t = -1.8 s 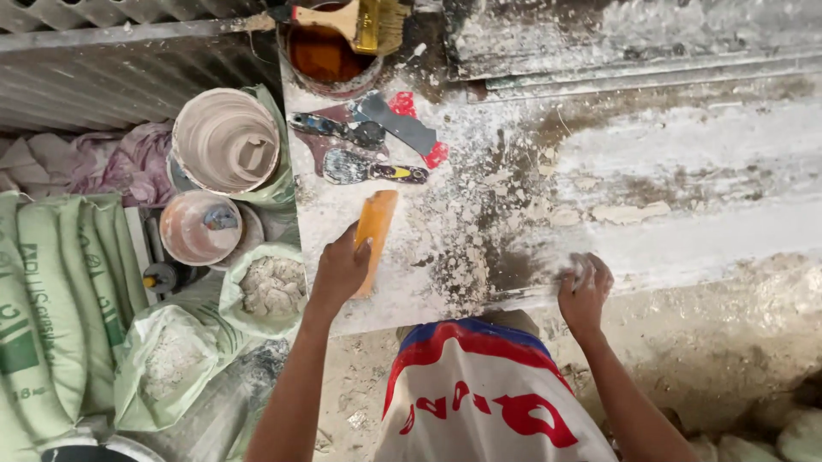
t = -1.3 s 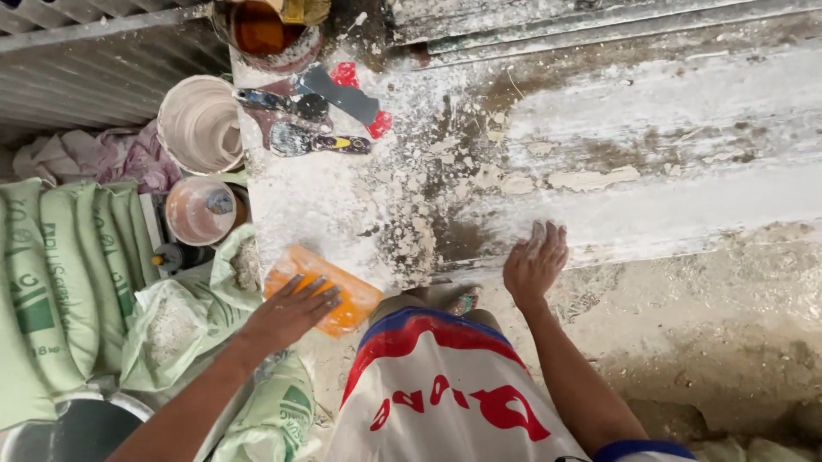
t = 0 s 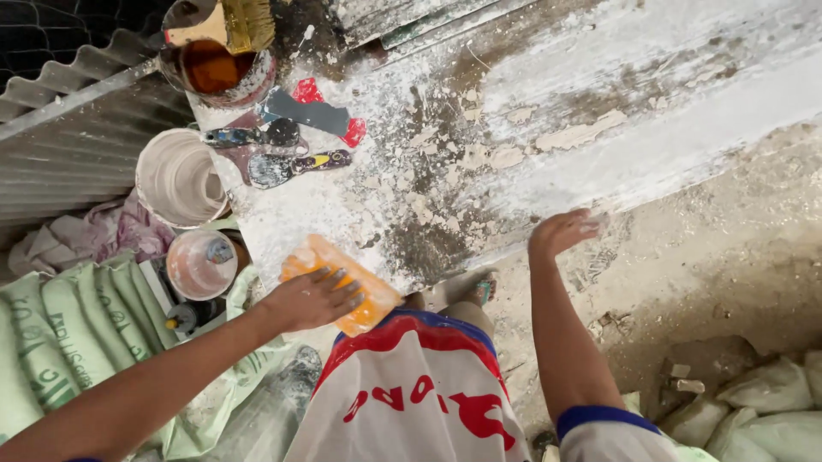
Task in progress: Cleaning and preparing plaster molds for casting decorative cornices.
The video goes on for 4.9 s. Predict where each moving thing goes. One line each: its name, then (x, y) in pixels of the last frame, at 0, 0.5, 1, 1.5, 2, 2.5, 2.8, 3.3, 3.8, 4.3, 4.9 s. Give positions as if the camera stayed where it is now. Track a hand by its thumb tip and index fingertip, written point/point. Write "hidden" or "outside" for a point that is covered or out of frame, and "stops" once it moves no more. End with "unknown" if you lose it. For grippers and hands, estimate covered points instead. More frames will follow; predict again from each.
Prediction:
orange plastic scraper: (342, 285) (441, 272) (402, 250) (430, 243) (388, 242) (382, 235) (336, 242) (366, 247) (393, 243) (380, 261) (391, 237)
left hand: (343, 310)/(364, 297) (438, 296)/(459, 283) (396, 274)/(416, 264) (410, 269)/(435, 264) (381, 261)/(409, 259) (365, 265)/(393, 264) (331, 278)/(363, 282) (359, 274)/(389, 284) (388, 264)/(411, 252) (373, 252)/(348, 238) (397, 257)/(379, 235)
right hand: (588, 212)/(606, 227) (591, 209)/(615, 218) (578, 207)/(624, 223) (577, 215)/(626, 222) (591, 214)/(629, 223) (601, 209)/(632, 229) (588, 209)/(630, 228) (608, 221)/(636, 243) (592, 213)/(633, 226) (630, 177)/(661, 161) (599, 165)/(601, 138)

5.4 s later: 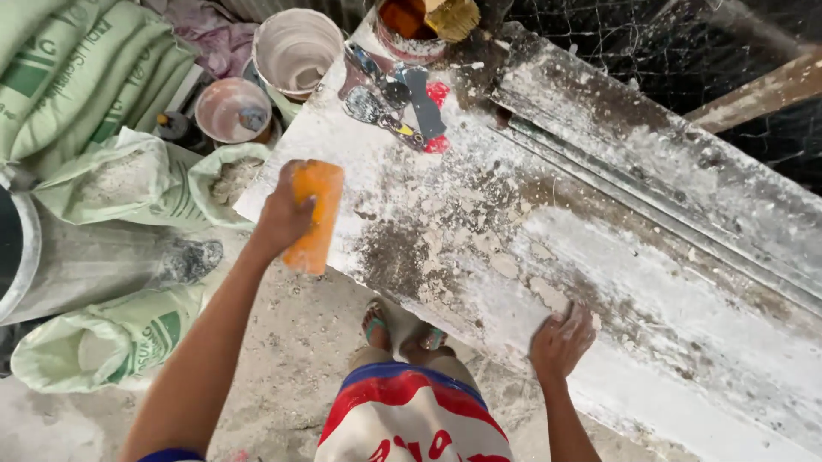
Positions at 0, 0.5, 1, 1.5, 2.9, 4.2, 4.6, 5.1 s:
orange plastic scraper: (312, 216) (433, 237) (415, 182) (422, 181) (478, 178) (479, 246) (439, 234) (494, 242)
left hand: (312, 200)/(299, 160) (433, 222)/(431, 184) (416, 173)/(435, 141) (428, 166)/(438, 130) (476, 164)/(488, 130) (484, 232)/(484, 199) (438, 220)/(434, 193) (496, 236)/(500, 203)

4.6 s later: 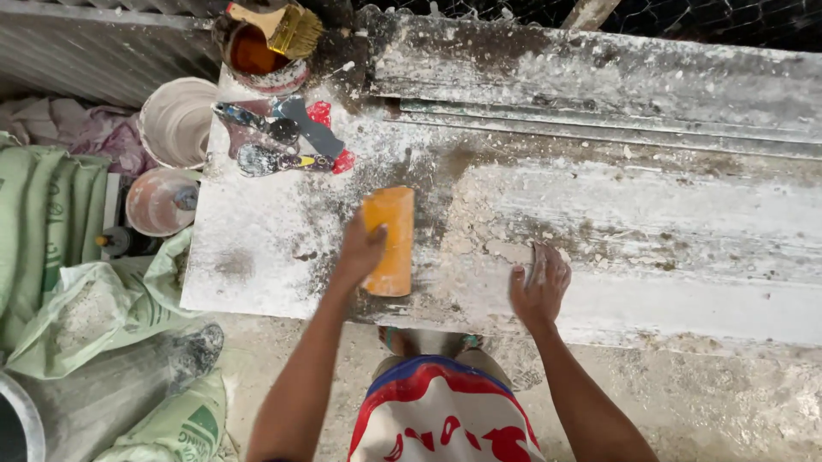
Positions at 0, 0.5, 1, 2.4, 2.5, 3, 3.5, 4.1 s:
orange plastic scraper: (388, 240) (445, 223) (367, 316) (336, 259) (424, 245) (339, 237) (349, 251) (370, 256)
left hand: (381, 228)/(366, 204) (443, 217)/(433, 184) (360, 306)/(350, 280) (342, 245)/(322, 221) (407, 229)/(392, 201) (385, 224)/(369, 195) (368, 231)/(351, 205) (450, 227)/(431, 199)
right hand: (518, 266)/(538, 243) (529, 276)/(553, 248) (586, 297)/(599, 274) (580, 289)/(597, 266) (581, 290)/(600, 266) (578, 291)/(596, 268) stops

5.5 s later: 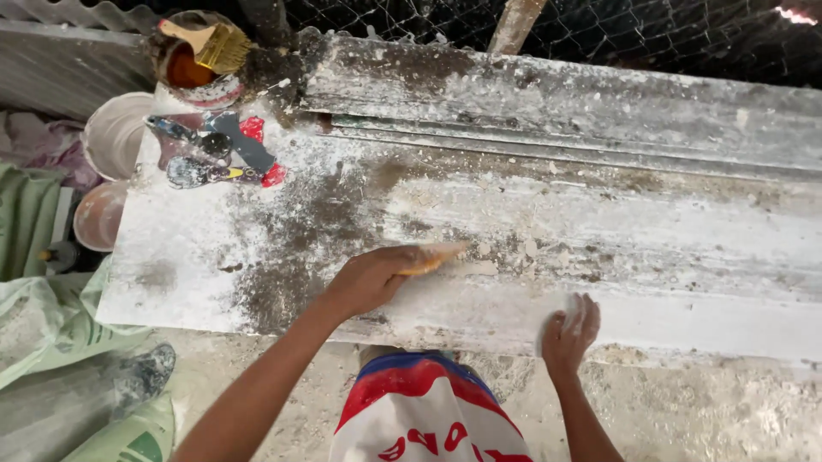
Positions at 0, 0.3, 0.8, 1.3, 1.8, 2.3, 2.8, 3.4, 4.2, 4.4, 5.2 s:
orange plastic scraper: (429, 259) (410, 270) (466, 278) (452, 259) (455, 199) (358, 178) (450, 201) (455, 193) (422, 263) (485, 270) (529, 270)
left hand: (399, 275)/(420, 258) (413, 295)/(428, 293) (443, 288)/(466, 296) (445, 279)/(463, 281) (437, 221)/(452, 199) (352, 159)/(342, 133) (446, 182)/(435, 151) (453, 178)/(453, 155) (415, 253)/(409, 236) (482, 257)/(476, 233) (527, 259)/(517, 230)
right hand: (559, 313)/(571, 293) (575, 313)/(594, 300) (578, 308)/(593, 301) (583, 311)/(596, 301) (584, 316)/(600, 303) (584, 313)/(599, 298) (593, 313)/(609, 298) (589, 319)/(603, 302) stops

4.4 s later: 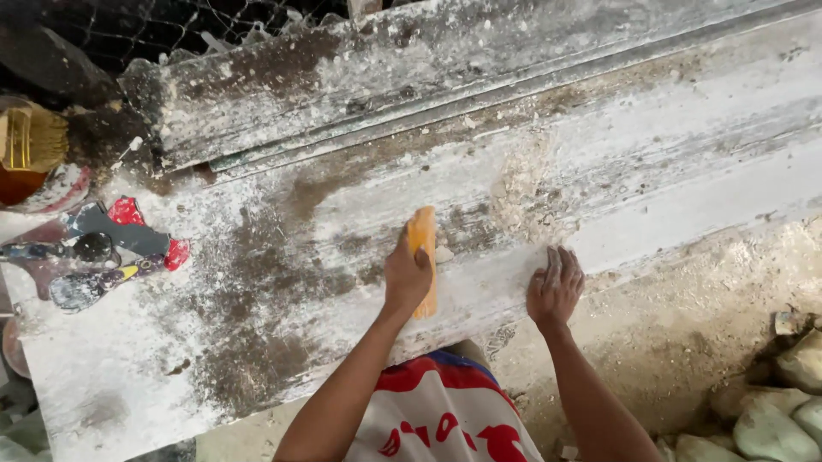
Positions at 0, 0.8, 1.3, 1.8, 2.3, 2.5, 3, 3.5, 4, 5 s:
orange plastic scraper: (423, 261) (465, 243) (499, 227) (325, 348) (522, 297) (627, 261) (525, 284) (484, 255) (519, 241) (604, 203)
left hand: (415, 250)/(401, 226) (460, 233)/(441, 206) (492, 220)/(472, 195) (320, 376)/(358, 359) (521, 321)/(535, 318) (635, 281)/(639, 281) (522, 303)/(549, 288) (484, 277)/(497, 264) (524, 255)/(537, 249) (607, 218)/(613, 215)
right hand: (544, 268)/(552, 245) (543, 265)/(552, 242) (551, 268)/(559, 245) (545, 271)/(550, 248) (645, 292)/(640, 269) (692, 295)/(687, 277) (696, 292)/(695, 277) (687, 232)/(697, 212) (680, 210)/(682, 202) (680, 204)/(689, 190)

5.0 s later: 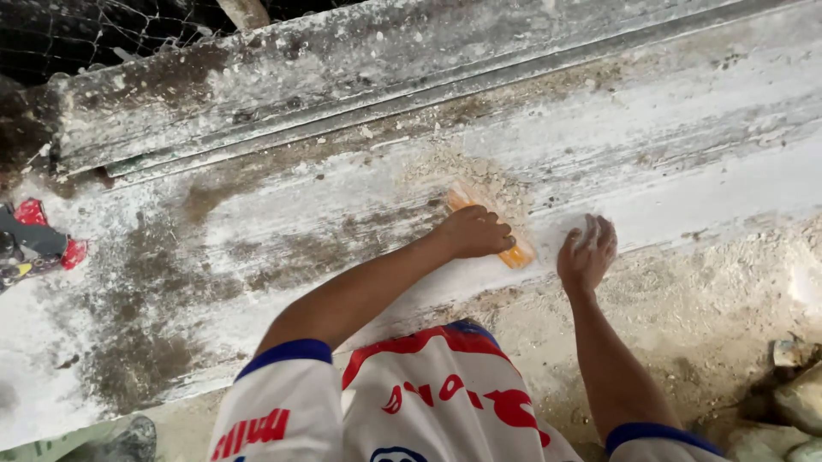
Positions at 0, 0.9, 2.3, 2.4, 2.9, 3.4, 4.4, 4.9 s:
orange plastic scraper: (488, 226) (520, 156) (423, 198) (434, 209) (615, 168) (412, 283) (585, 284) (612, 278)
left hand: (489, 242)/(498, 239) (509, 163)/(521, 170) (407, 212)/(433, 216) (421, 226)/(442, 228) (618, 181)/(625, 181) (403, 298)/(429, 289) (580, 297)/(601, 286) (610, 295)/(630, 284)
right hand: (579, 229)/(593, 214) (578, 224)/(595, 213) (581, 224)/(595, 211) (586, 228)/(600, 215) (606, 237)/(625, 223) (600, 229)/(609, 211) (726, 297)/(686, 285) (712, 292)/(675, 280)

